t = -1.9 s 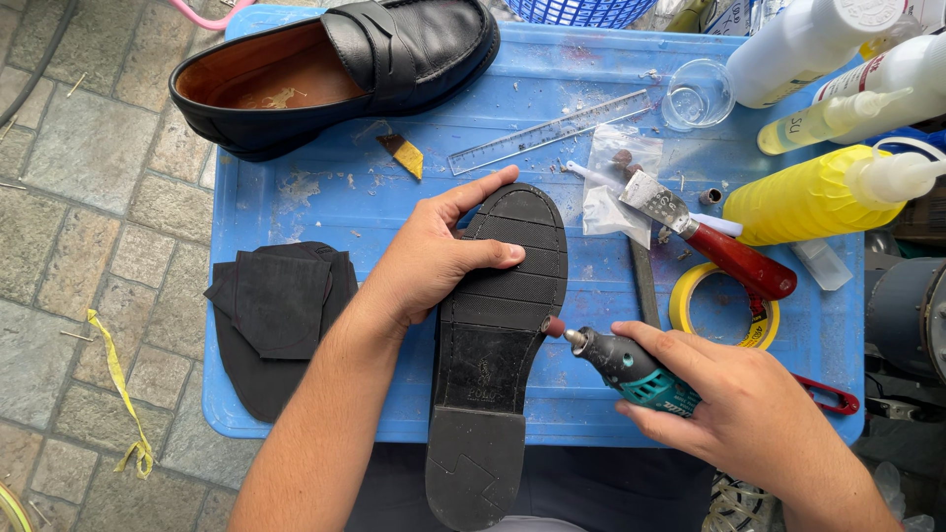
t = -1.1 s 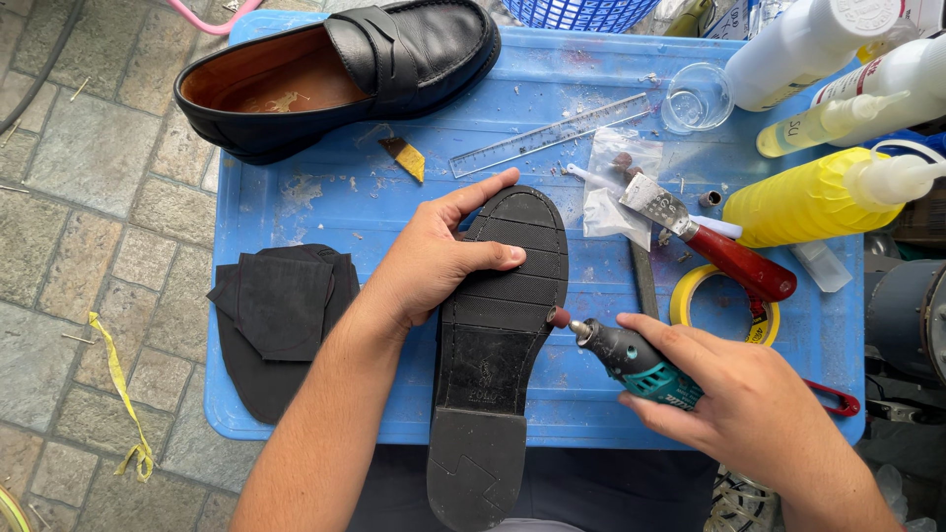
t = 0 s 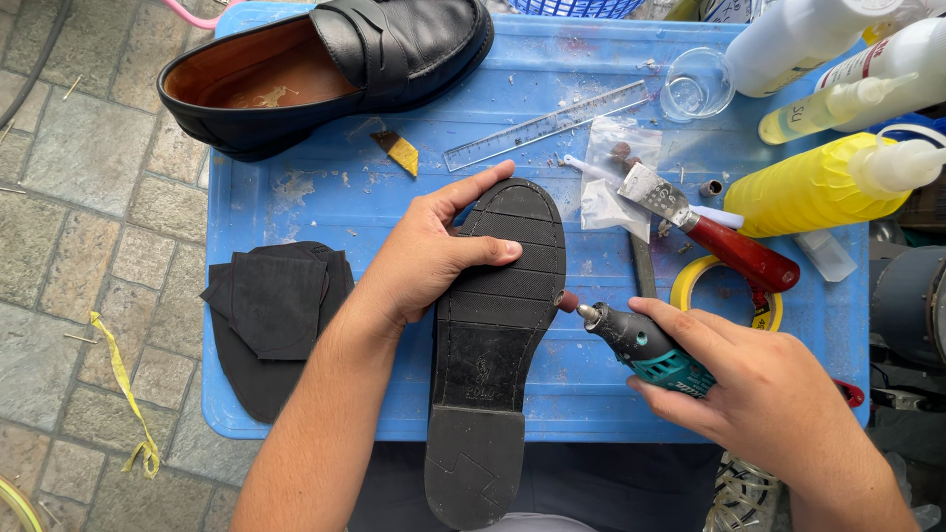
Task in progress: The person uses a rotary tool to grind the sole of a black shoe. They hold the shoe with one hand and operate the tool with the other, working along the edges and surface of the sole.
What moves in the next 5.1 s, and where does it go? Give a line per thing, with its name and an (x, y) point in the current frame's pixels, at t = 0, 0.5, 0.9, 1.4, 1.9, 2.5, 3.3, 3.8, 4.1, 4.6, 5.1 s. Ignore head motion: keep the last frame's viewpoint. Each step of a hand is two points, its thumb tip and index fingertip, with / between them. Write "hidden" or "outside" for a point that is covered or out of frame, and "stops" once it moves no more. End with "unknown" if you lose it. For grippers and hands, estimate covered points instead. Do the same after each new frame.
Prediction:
black loafer with ribbed sole: (491, 344) (491, 344) (489, 345) (490, 346) (490, 346) (488, 346) (487, 347) (487, 345) (481, 348) (495, 342) (430, 396)
teal and black rotary tool: (658, 356) (654, 366) (653, 358) (655, 359) (646, 369) (654, 369) (654, 360) (662, 365) (678, 381) (683, 400) (669, 404)
left hand: (516, 252)/(514, 168) (516, 254)/(513, 168) (516, 254)/(514, 167) (515, 254)/(512, 168) (514, 253)/(512, 167) (515, 255)/(513, 168) (513, 255)/(511, 171) (513, 255)/(511, 169) (511, 257)/(495, 164) (543, 390)/(447, 229) (411, 461)/(446, 308)
right hand: (644, 391)/(633, 300) (641, 402)/(624, 304) (640, 400)/(625, 304) (635, 399)/(627, 304) (630, 405)/(619, 308) (638, 408)/(624, 308) (634, 396)/(630, 304) (637, 404)/(635, 310) (647, 415)/(655, 328) (675, 417)/(663, 342) (653, 434)/(642, 343)

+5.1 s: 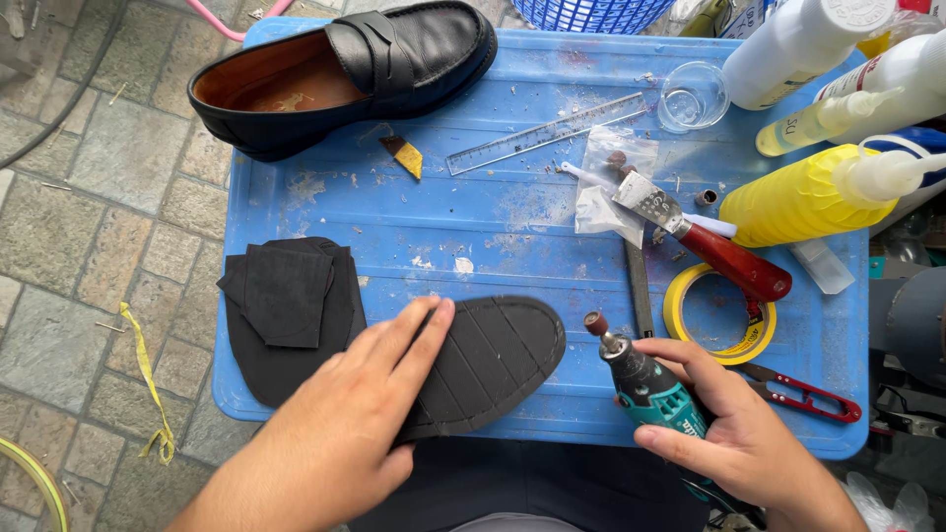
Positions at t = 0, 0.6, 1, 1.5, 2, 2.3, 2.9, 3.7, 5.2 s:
black loafer with ribbed sole: (423, 387) (421, 380) (416, 384) (414, 386) (415, 385) (414, 387) (418, 363) (474, 309) (474, 281)
teal and black rotary tool: (662, 409) (668, 415) (651, 403) (645, 405) (654, 417) (682, 395) (717, 395) (679, 383) (622, 376)
left hand: (403, 450)/(442, 302) (486, 429)/(442, 300) (492, 421)/(447, 299) (493, 418)/(445, 304) (492, 425)/(435, 306) (420, 447)/(373, 321) (360, 332)/(456, 303) (489, 348)/(440, 255) (497, 277)/(475, 162)
right hand: (645, 439)/(638, 348) (643, 452)/(631, 359) (625, 442)/(615, 350) (617, 448)/(608, 353) (625, 453)/(615, 355) (655, 428)/(656, 336) (704, 403)/(700, 334) (656, 416)/(653, 339) (602, 416)/(590, 323)

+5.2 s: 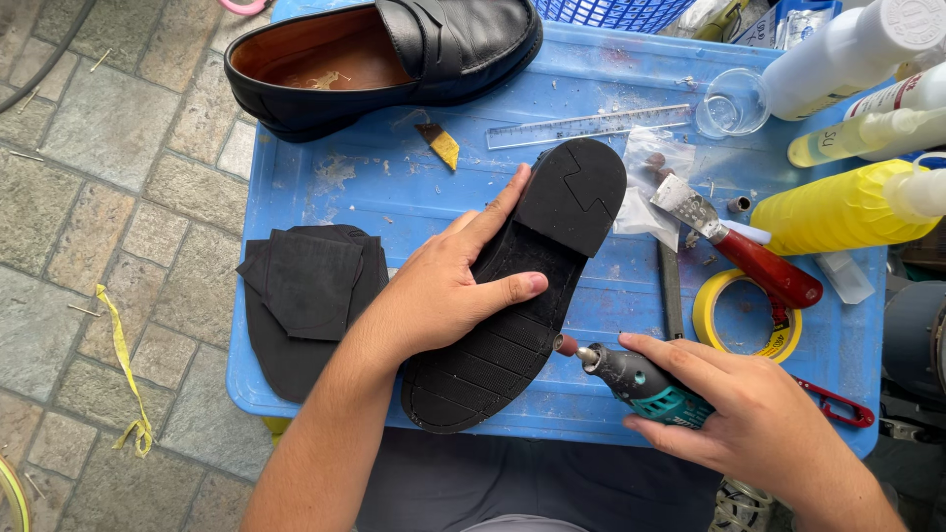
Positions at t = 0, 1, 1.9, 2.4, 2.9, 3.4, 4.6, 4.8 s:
black loafer with ribbed sole: (517, 293) (525, 293) (524, 289) (525, 288) (526, 285) (530, 284) (532, 280) (531, 275)
left hand: (544, 290)/(523, 171) (546, 277)/(529, 174) (540, 259)/(526, 176) (539, 259)/(526, 176) (538, 254)/(524, 174) (542, 254)/(528, 175) (545, 252)/(526, 171) (538, 243)/(519, 169)
right hand: (636, 432)/(626, 338) (642, 432)/(633, 336) (631, 431)/(621, 339) (630, 430)/(621, 339) (637, 428)/(628, 338) (639, 427)/(628, 336) (647, 420)/(635, 332) (650, 425)/(644, 333)

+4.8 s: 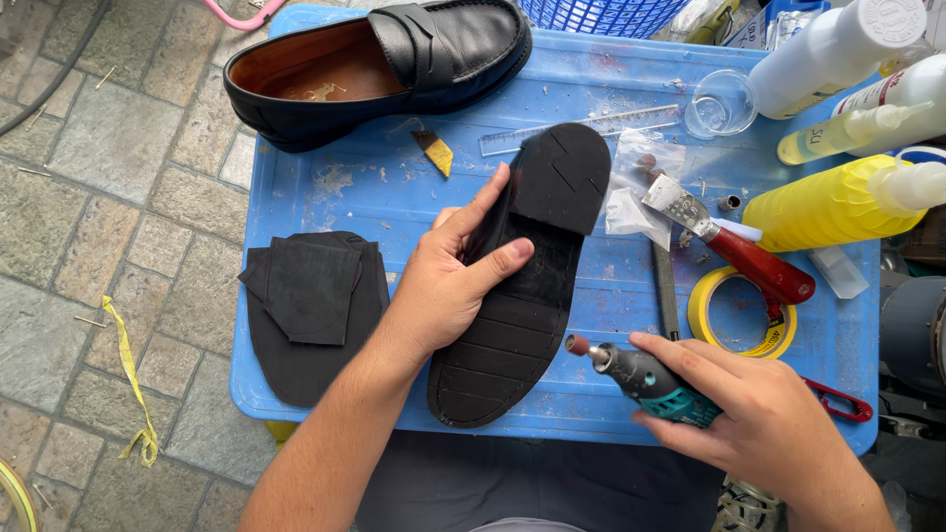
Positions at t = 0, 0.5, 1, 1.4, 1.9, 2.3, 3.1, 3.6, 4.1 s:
teal and black rotary tool: (668, 392) (658, 370) (661, 377) (677, 372) (659, 367) (676, 351) (660, 340) (655, 358) (664, 335)
left hand: (526, 247)/(506, 173) (522, 240)/(499, 167) (523, 248)/(510, 169) (519, 250)/(514, 178) (518, 244)/(509, 172) (525, 231)/(510, 158) (522, 232)/(507, 161) (516, 231)/(501, 160) (507, 215)/(496, 158)
right hand: (644, 427)/(635, 334) (639, 408)/(629, 316) (638, 418)/(620, 320) (665, 413)/(638, 314) (644, 402)/(621, 315) (658, 382)/(638, 288) (641, 366)/(625, 283) (645, 382)/(618, 298) (640, 360)/(628, 276)

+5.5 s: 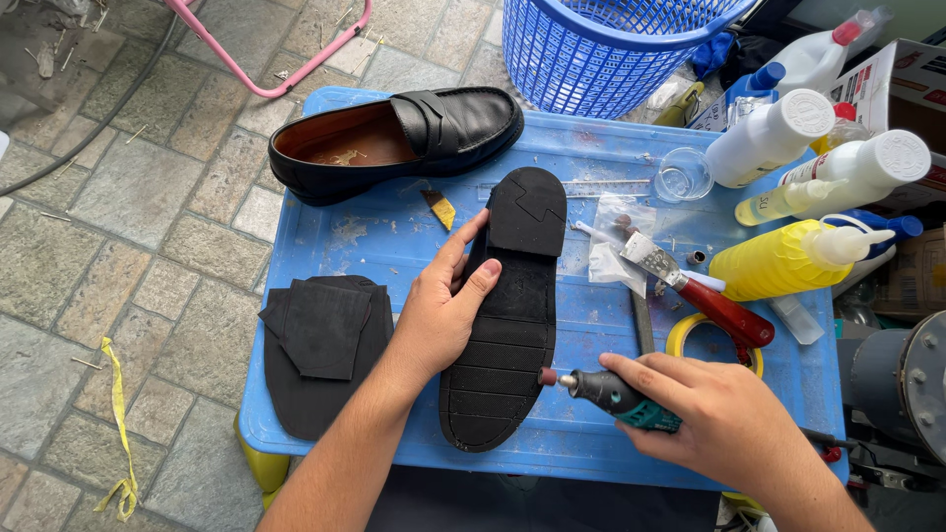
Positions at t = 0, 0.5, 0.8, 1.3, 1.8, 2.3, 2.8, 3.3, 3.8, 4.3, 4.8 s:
left hand: (495, 264)/(486, 215) (496, 264)/(486, 214) (496, 264)/(485, 216) (497, 265)/(486, 214) (499, 267)/(487, 217) (510, 273)/(488, 218) (518, 282)/(486, 218) (518, 283)/(486, 218) (514, 278)/(486, 218) stops
right hand: (619, 430)/(595, 349) (620, 433)/(597, 349) (621, 420)/(604, 338) (624, 419)/(607, 334) (621, 418)/(606, 340) (626, 411)/(611, 335) (630, 418)/(604, 342) (628, 410)/(607, 336) (629, 414)/(609, 338) (632, 420)/(614, 339) (629, 430)/(610, 352)

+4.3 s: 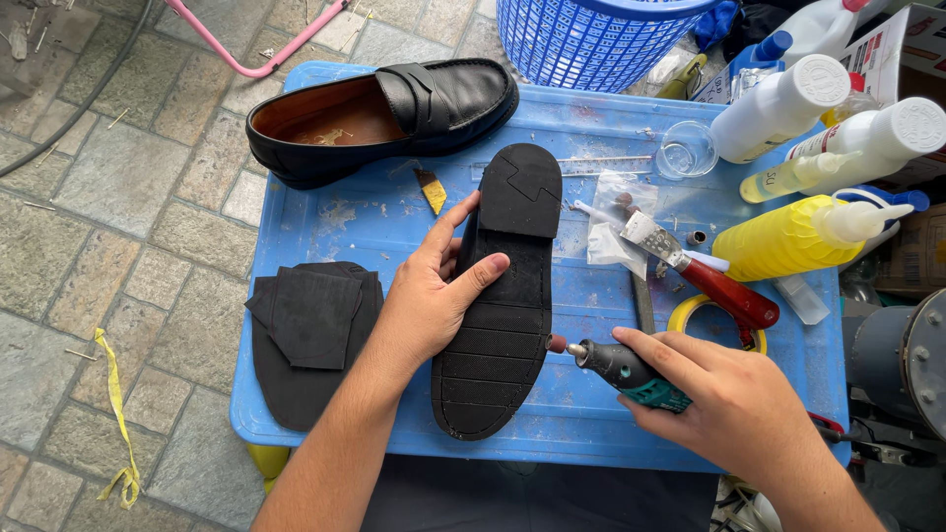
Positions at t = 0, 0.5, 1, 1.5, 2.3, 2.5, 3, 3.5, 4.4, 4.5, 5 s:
black loafer with ribbed sole: (500, 293) (499, 292) (499, 292) (501, 291) (522, 276) stops
teal and black rotary tool: (640, 377) (634, 389) (632, 393) (630, 402) (659, 379) (658, 377) (650, 396) (651, 394) (655, 384) (652, 393) (656, 382)
left hand: (505, 262)/(475, 199) (504, 257)/(476, 195) (502, 258)/(475, 198) (492, 250)/(471, 197) (535, 259)/(488, 180) stops
right hand: (630, 405)/(612, 323) (627, 415)/(608, 336) (622, 420)/(604, 339) (623, 425)/(605, 346) (650, 407)/(629, 326) (649, 406)/(632, 325) (639, 424)/(622, 345) (645, 423)/(621, 345) (655, 414)/(632, 337) (648, 423)/(625, 346) (657, 413)/(632, 336)

